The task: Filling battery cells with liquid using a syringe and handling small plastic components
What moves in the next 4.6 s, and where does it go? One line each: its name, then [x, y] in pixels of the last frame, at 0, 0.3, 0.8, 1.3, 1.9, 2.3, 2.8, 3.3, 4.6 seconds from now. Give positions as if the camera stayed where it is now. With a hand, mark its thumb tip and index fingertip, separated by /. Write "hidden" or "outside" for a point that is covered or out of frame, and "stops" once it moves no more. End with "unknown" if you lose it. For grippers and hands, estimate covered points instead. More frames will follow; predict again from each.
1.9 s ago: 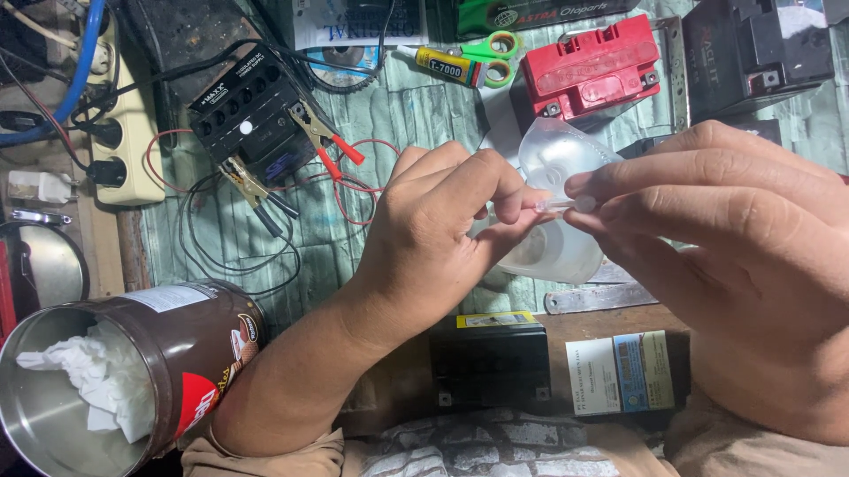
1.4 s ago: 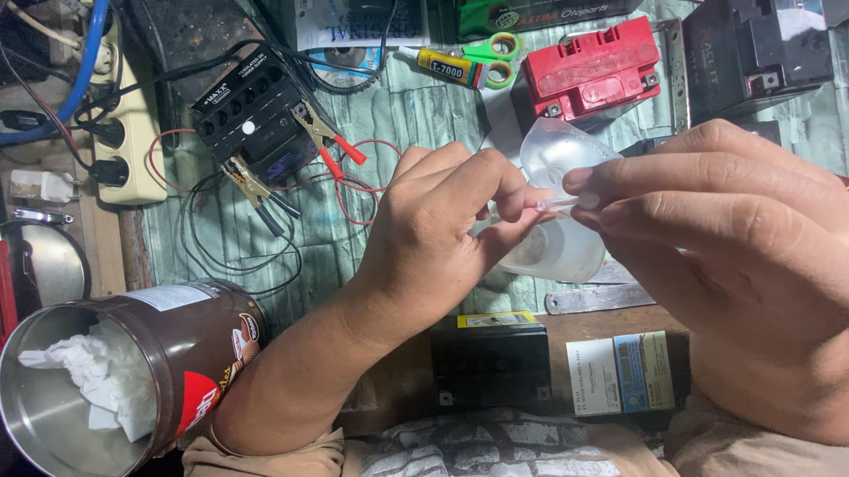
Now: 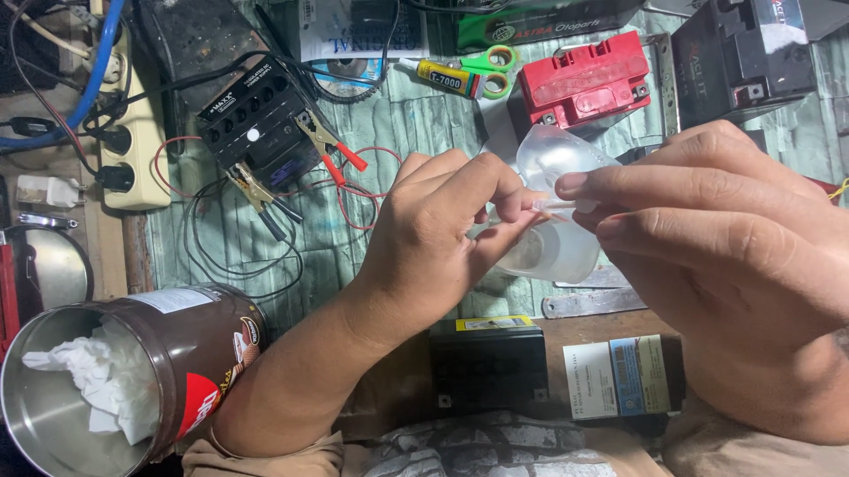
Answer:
left hand: [529, 207]/[503, 218] [530, 207]/[503, 218] [533, 206]/[502, 218] [536, 207]/[500, 220] [532, 206]/[501, 220] [531, 208]/[501, 220] [544, 222]/[506, 216] [540, 217]/[496, 218] [456, 396]/[451, 348]
right hand: [594, 223]/[613, 221] [601, 221]/[616, 224] [600, 222]/[616, 223] [606, 227]/[619, 226] [616, 224]/[632, 239] [631, 222]/[635, 251] [589, 233]/[679, 133] [552, 224]/[583, 124] unknown

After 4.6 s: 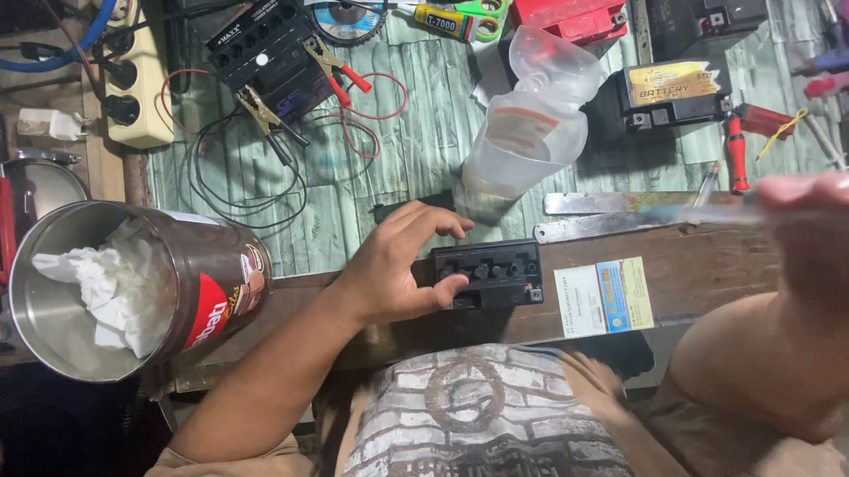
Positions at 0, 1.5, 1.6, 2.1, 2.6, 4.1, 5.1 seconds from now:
left hand: [466, 279]/[459, 239] [479, 319]/[485, 242] stops

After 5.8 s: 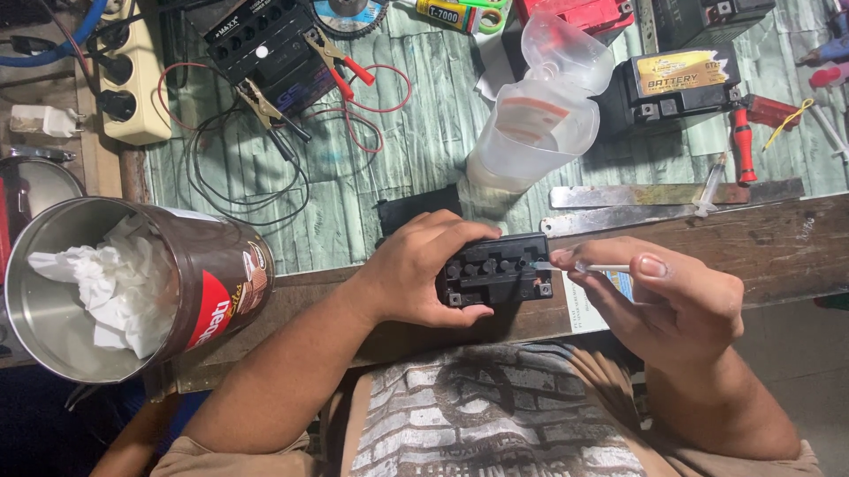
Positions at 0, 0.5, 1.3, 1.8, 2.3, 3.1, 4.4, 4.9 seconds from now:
slim clear syringe with white plunger: [581, 266] [578, 267] [575, 265] [576, 265] [574, 265] [574, 265] [572, 266] [613, 260]
left hand: [488, 312]/[494, 235] [488, 312]/[494, 234] [488, 313]/[494, 235] [488, 311]/[494, 235] [489, 313]/[494, 235] [488, 311]/[494, 234] [489, 311]/[495, 235] [465, 295]/[461, 214]
right hand: [578, 278]/[649, 263] [576, 282]/[635, 265] [577, 278]/[627, 265] [578, 276]/[621, 265] [578, 278]/[612, 264] [576, 276]/[604, 264] [579, 275]/[597, 266] [648, 267]/[678, 260]

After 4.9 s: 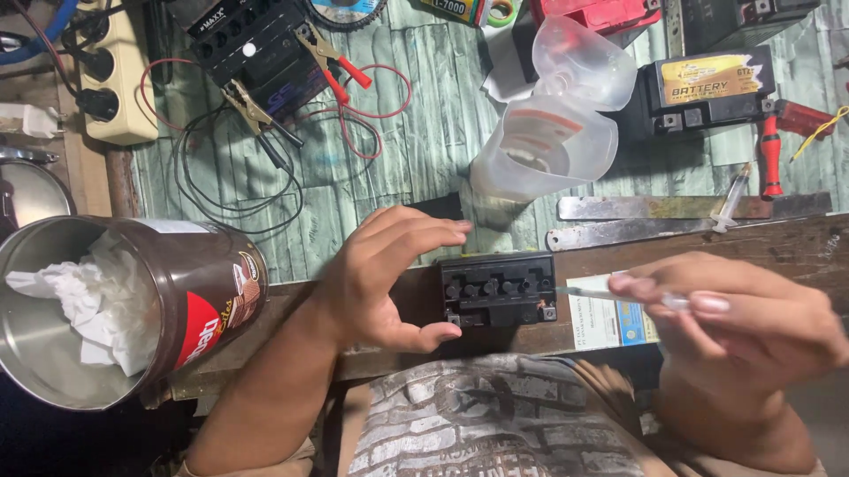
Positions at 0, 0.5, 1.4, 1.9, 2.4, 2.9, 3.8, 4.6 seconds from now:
slim clear syringe with white plunger: [624, 295] [612, 232] [582, 73] [573, 87] [573, 88] [576, 84] [583, 87] [585, 87]
left hand: [463, 332]/[460, 242] [421, 260]/[390, 219] [562, 105]/outside [578, 110]/[603, 13] [576, 109]/[598, 34] [576, 122]/[582, 53] [571, 121]/[573, 71] [576, 116]/[571, 73]
right hand: [662, 306]/[697, 303] [826, 113]/[796, 120] [600, 81]/[584, 76] [600, 99]/[587, 89] [602, 94]/[573, 76] [604, 92]/[575, 69] [604, 76]/[592, 76] [605, 71]/[603, 84]

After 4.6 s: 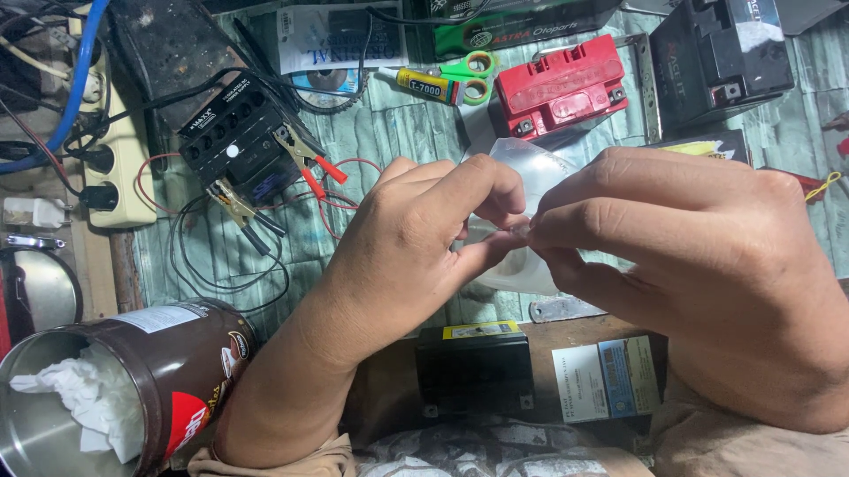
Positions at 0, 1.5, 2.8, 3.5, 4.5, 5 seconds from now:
right hand: [535, 228]/[533, 242] [538, 244]/[549, 245] [529, 249]/[562, 251] [542, 254]/[555, 248] [546, 251]/[562, 250] [540, 247]/[576, 237]

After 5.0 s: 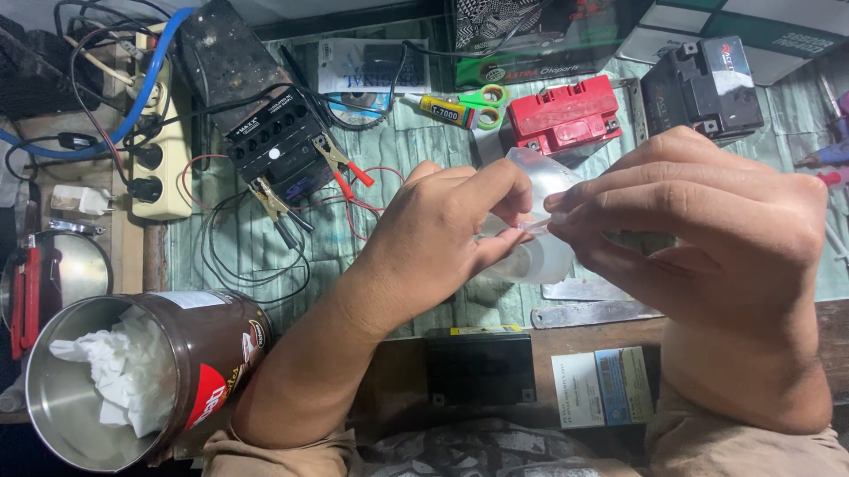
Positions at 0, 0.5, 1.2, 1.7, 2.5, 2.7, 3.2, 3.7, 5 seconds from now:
slim clear syringe with white plunger: [532, 225] [533, 231] [531, 235] [524, 221] [514, 227] [534, 235] [682, 251] [640, 397] [576, 396]
left hand: [523, 238]/[515, 211] [521, 235]/[515, 214] [524, 243]/[513, 219] [527, 242]/[502, 207] [507, 242]/[492, 223] [509, 259]/[475, 224] [457, 349]/[455, 340] [450, 331]/[457, 329] [449, 335]/[457, 330]
right hand: [548, 220]/[576, 211] [550, 218]/[585, 215] [538, 226]/[583, 228] [536, 252]/[547, 177] [516, 239]/[543, 186] [522, 241]/[589, 184] [655, 241]/[709, 243] [617, 390]/[652, 409] [685, 442]/[568, 403]

